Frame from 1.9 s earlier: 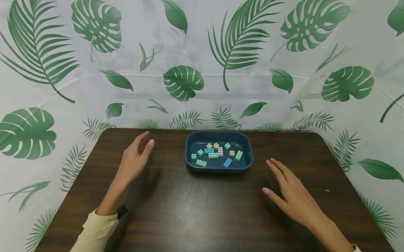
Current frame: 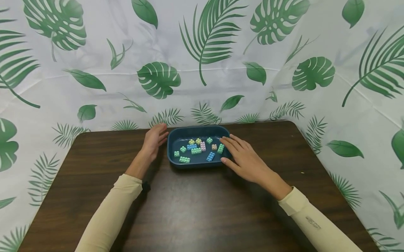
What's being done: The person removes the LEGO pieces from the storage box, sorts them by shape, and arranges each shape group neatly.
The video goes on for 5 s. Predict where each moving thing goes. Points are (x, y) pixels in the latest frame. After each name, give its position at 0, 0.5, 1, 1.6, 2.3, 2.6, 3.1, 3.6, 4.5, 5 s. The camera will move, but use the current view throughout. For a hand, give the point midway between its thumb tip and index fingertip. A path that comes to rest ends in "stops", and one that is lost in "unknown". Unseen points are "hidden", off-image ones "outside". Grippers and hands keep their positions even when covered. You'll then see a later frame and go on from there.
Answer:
left hand: (166, 125) (175, 127) stops

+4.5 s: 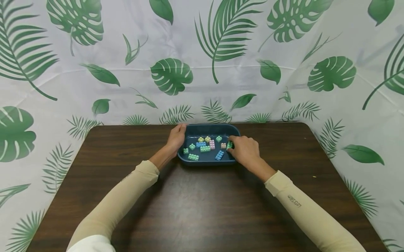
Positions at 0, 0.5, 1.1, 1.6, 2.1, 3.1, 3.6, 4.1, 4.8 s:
mint green 2x4 LEGO brick: (230, 145) (229, 144) (228, 143) (227, 142) (224, 144) (217, 148) (211, 152) (211, 154) (204, 157)
right hand: (229, 145) (229, 143) (228, 142) (228, 141) (225, 144) (217, 148) (211, 152) (210, 153) (203, 157)

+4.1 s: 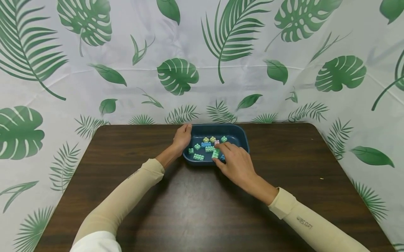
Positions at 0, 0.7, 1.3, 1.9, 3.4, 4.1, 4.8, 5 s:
mint green 2x4 LEGO brick: (216, 154) (209, 157) (204, 163) (201, 167) (198, 180) stops
right hand: (215, 153) (209, 157) (204, 162) (201, 166) (197, 179) stops

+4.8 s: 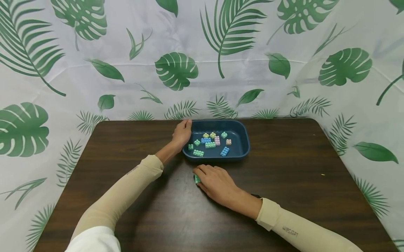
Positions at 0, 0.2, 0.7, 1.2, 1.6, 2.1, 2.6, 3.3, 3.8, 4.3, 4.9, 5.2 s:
right hand: (196, 177) (196, 177) (197, 178) (198, 180) (198, 180) (198, 180) (197, 180) (203, 170) (214, 157) (222, 153) (227, 148) (227, 146)

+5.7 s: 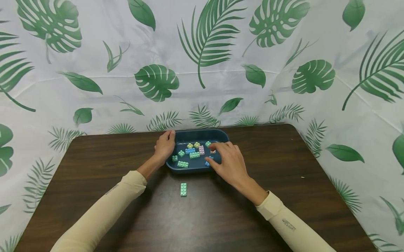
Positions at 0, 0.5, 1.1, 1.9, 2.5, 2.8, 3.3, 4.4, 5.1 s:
right hand: (209, 153) (208, 153) (208, 155) (206, 154) (205, 152) (204, 151) stops

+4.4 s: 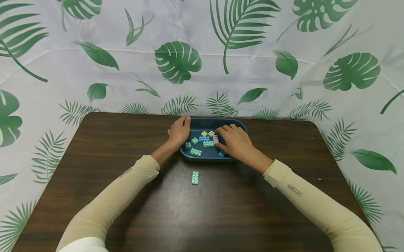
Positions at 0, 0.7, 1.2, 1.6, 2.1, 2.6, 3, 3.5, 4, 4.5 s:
pink 2x4 LEGO brick: (216, 139) (216, 139) (216, 140) (216, 140) (217, 140) (220, 138) (222, 139) (219, 146) (217, 149) (215, 158)
right hand: (217, 138) (218, 139) (218, 140) (218, 140) (219, 140) (222, 140) (223, 142) (222, 149) (219, 151) (218, 159)

